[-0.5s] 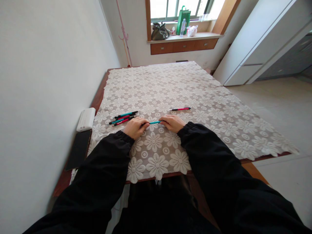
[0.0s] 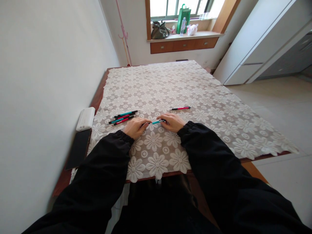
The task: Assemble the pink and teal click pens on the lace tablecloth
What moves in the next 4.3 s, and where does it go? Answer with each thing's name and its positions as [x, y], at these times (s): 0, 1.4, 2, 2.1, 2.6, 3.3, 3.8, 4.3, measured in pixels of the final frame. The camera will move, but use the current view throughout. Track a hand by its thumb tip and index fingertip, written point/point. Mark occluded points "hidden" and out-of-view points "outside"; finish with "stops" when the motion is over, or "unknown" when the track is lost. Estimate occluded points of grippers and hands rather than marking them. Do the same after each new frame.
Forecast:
teal pen barrel: [157, 122] [165, 118] hidden hidden hidden hidden [167, 121] [166, 122]
black pen tip with silver cone: [148, 123] [147, 122] [147, 122] [147, 122] [146, 122] [142, 122] stops
left hand: [149, 124]/[152, 123] [147, 125]/[151, 123] [147, 124]/[151, 122] [147, 124]/[150, 122] [147, 124]/[150, 123] [144, 122]/[147, 121] stops
right hand: [161, 123]/[156, 120] [164, 121]/[158, 123] [160, 122]/[160, 124] [160, 122]/[160, 124] [159, 124]/[160, 124] [159, 123]/[161, 124] [162, 121]/[163, 123] [162, 124]/[163, 125]

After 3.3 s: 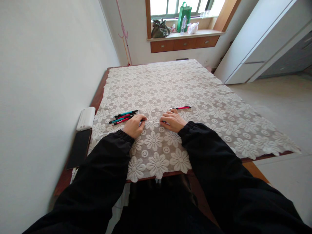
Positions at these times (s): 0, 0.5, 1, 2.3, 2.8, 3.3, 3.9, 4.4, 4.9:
teal pen barrel: hidden [167, 120] [166, 122] hidden [173, 121] [179, 126] [173, 120] [180, 121] [180, 121]
right hand: [160, 123]/[161, 124] [162, 121]/[164, 123] [162, 123]/[164, 124] [159, 123]/[158, 124] [168, 128]/[167, 123] [178, 129]/[177, 125] [166, 121]/[163, 117] [158, 128]/[157, 127] [159, 126]/[158, 127]

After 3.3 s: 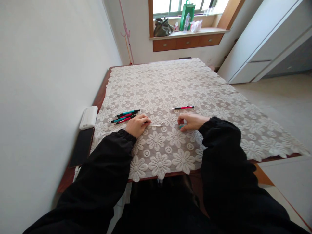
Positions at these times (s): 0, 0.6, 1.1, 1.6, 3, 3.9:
teal pen barrel: [182, 126] [175, 120] [183, 121] stops
right hand: [180, 129]/[179, 125] [168, 120]/[164, 117] [160, 128]/[159, 127] [161, 126]/[160, 127] [162, 123]/[159, 122] [164, 124]/[162, 123]

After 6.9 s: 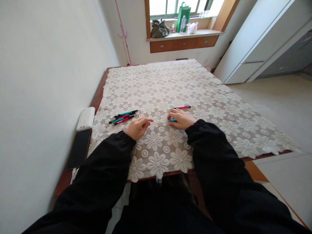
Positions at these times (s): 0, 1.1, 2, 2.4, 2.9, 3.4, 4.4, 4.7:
teal pen barrel: [174, 121] [160, 124] [159, 125] [158, 126] [158, 123] stops
left hand: [149, 123]/[153, 121] [151, 126]/[156, 125] [150, 126]/[153, 125] [152, 126]/[153, 124] [150, 125]/[153, 125] [152, 126]/[151, 126] [150, 125]/[152, 126] [151, 125]/[152, 129]
right hand: [169, 124]/[168, 121] [159, 126]/[156, 124] stops

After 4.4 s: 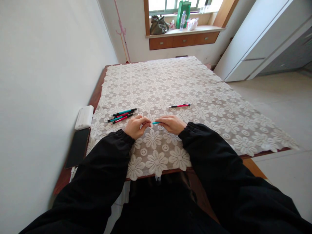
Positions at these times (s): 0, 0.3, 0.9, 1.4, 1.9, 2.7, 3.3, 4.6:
teal pen barrel: [156, 123] [155, 123] [156, 123] [158, 119] [160, 117] [158, 118] [159, 120] [144, 130]
thin white ink refill: [151, 124] [150, 123] [150, 123] [154, 118] [156, 115] hidden hidden [143, 120]
left hand: [150, 123]/[151, 124] [150, 124]/[151, 127] [151, 124]/[151, 123] [144, 116]/[149, 113] [152, 127]/[156, 119] [154, 131]/[158, 124] [154, 131]/[157, 131] [144, 117]/[145, 121]
right hand: [158, 124]/[154, 123] [158, 123]/[153, 123] [158, 124]/[153, 123] [159, 122]/[157, 121] [160, 120]/[157, 118] [160, 120]/[156, 118] [160, 123]/[156, 119] [155, 131]/[149, 120]

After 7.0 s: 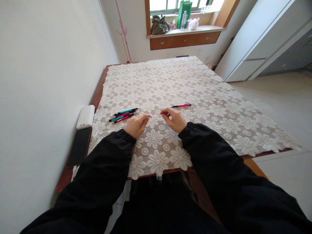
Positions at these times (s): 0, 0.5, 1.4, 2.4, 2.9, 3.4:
thin white ink refill: [150, 116] [154, 118] [154, 120] stops
left hand: [148, 119]/[150, 117] [147, 123]/[156, 118] [150, 124]/[157, 120] stops
right hand: [163, 115]/[160, 116] [158, 121]/[156, 121] stops

